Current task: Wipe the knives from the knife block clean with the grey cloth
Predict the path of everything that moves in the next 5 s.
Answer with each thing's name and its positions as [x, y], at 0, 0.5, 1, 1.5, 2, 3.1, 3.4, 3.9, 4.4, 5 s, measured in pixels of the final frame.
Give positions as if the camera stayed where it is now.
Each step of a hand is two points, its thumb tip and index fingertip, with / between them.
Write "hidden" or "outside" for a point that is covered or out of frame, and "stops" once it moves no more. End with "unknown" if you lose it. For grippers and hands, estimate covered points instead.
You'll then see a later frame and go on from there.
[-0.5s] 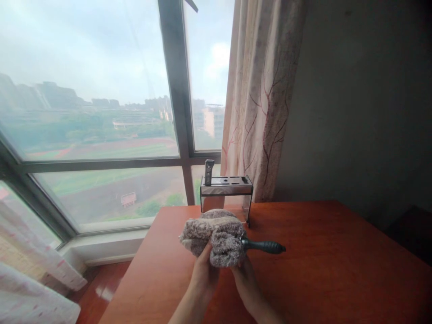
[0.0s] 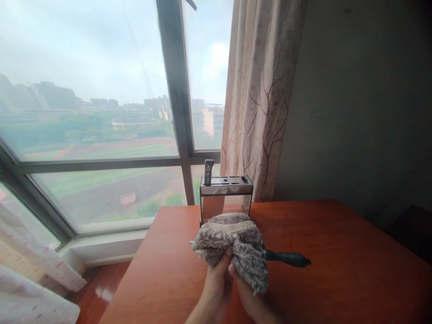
grey fluffy cloth: [233, 243] [259, 228] [254, 233] [255, 239] [252, 243] [256, 235] [269, 227] [259, 233] [270, 233] [273, 229]
black-handled honing steel: [269, 256] [297, 227] [281, 211] [279, 210] [276, 211] [257, 218] [238, 244] [280, 210] [253, 237] [243, 250]
left hand: [231, 250]/[227, 236] [226, 243]/[224, 235] [240, 260]/[241, 261] [247, 265]/[245, 278] [246, 261]/[242, 277] [223, 238]/[222, 251] [229, 248]/[226, 258] [239, 259]/[236, 267] [232, 253]/[235, 273] [235, 260]/[233, 270]
right hand: [231, 266]/[232, 246] [263, 233]/[262, 223] [264, 230]/[260, 223] [262, 231]/[258, 225] [257, 232]/[255, 227] [266, 228]/[261, 223] [280, 226]/[272, 220] [271, 226]/[262, 221] [278, 226]/[273, 223] [283, 225]/[276, 220]

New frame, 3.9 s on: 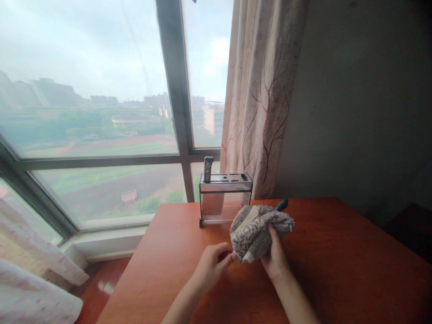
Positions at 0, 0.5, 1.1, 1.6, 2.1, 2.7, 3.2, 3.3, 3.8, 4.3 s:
grey fluffy cloth: [258, 230] [269, 230] [272, 227] [273, 228] [264, 228] [263, 231] [262, 231] [261, 232] [258, 234] [255, 239]
black-handled honing steel: [279, 208] [252, 234] [241, 246] [241, 247] [231, 243] [231, 250] [229, 243] [230, 246] [256, 225] [244, 237]
left hand: [237, 255]/[234, 263] [231, 249]/[233, 269] [233, 256]/[231, 266] [231, 251]/[232, 265] [227, 247]/[229, 250] [231, 249]/[230, 266] [229, 246]/[226, 256] [231, 247]/[228, 260] [231, 246]/[227, 263] [232, 248]/[231, 259]
right hand: [269, 223]/[261, 219] [277, 224]/[272, 220] [281, 223]/[275, 218] [280, 224]/[275, 217] [270, 225]/[269, 217] [268, 227]/[269, 219] [266, 228]/[266, 220] [266, 228]/[266, 221] [266, 230]/[259, 224] [264, 233]/[257, 228]

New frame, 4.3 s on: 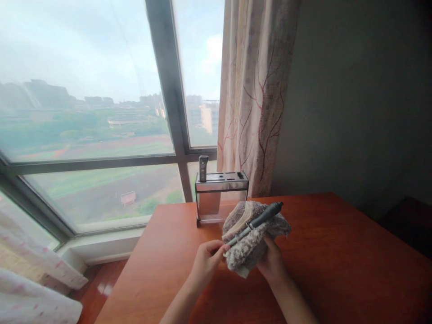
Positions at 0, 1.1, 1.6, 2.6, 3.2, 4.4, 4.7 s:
grey fluffy cloth: [252, 238] [252, 246] [255, 249] [268, 226] [266, 232] [255, 229] [256, 230]
black-handled honing steel: [242, 236] [242, 240] [246, 248] [239, 238] hidden hidden hidden
left hand: [230, 246]/[229, 258] [227, 248]/[226, 262] [230, 250]/[230, 273] [227, 246]/[225, 252] [233, 252]/[230, 270] [225, 247]/[226, 250] [229, 248]/[228, 259]
right hand: [261, 231]/[254, 226] [260, 232]/[254, 233] [262, 237]/[251, 238] [281, 227]/[273, 219] [269, 232]/[269, 218] [258, 227]/[260, 218] [259, 228]/[261, 219]

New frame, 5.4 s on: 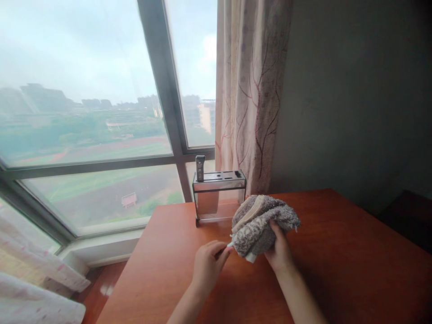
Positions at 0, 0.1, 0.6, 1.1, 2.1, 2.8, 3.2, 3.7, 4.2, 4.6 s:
grey fluffy cloth: [262, 225] [263, 223] [266, 224] [267, 226] [272, 226] [269, 228] [263, 226] [268, 226] stops
black-handled honing steel: [230, 246] [230, 241] [234, 245] [236, 249] [230, 240] [230, 240] [224, 235] [227, 235] [230, 240] [229, 239]
left hand: [231, 248]/[229, 257] [227, 247]/[227, 249] [228, 250]/[230, 252] [232, 251]/[233, 264] [222, 246]/[223, 255] [223, 244]/[223, 255] [214, 242]/[216, 236] [216, 244]/[218, 240] [225, 248]/[222, 250] [221, 246]/[219, 250]
right hand: [270, 220]/[267, 214] [270, 219]/[267, 213] [272, 217]/[268, 212] [279, 217]/[269, 212] [277, 223]/[274, 216] [275, 225]/[271, 217] [266, 218]/[269, 213] [268, 218]/[272, 217] [272, 219]/[276, 214] [270, 219]/[276, 214]

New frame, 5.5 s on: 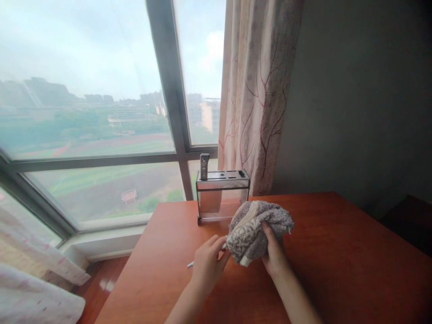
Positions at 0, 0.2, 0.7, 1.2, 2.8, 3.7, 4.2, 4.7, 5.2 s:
grey fluffy cloth: [257, 229] [256, 229] [260, 233] [259, 230] [260, 236] [264, 238] [271, 231] [268, 226] [269, 234]
black-handled honing steel: [224, 247] [189, 265] [238, 247] [195, 280] hidden [239, 258] [240, 246] [233, 243] [237, 260]
left hand: [227, 248]/[229, 252] [226, 247]/[228, 252] [233, 249]/[229, 269] [234, 258]/[238, 261] [242, 267]/[235, 272] [237, 253]/[236, 274] [239, 250]/[236, 259] [230, 248]/[229, 253] [236, 253]/[240, 280]
right hand: [264, 222]/[262, 216] [263, 222]/[263, 216] [265, 231]/[264, 221] [269, 224]/[263, 218] [263, 232]/[260, 221] [262, 237]/[266, 224] [274, 228]/[272, 217] [271, 226]/[272, 215] [274, 232]/[270, 225]

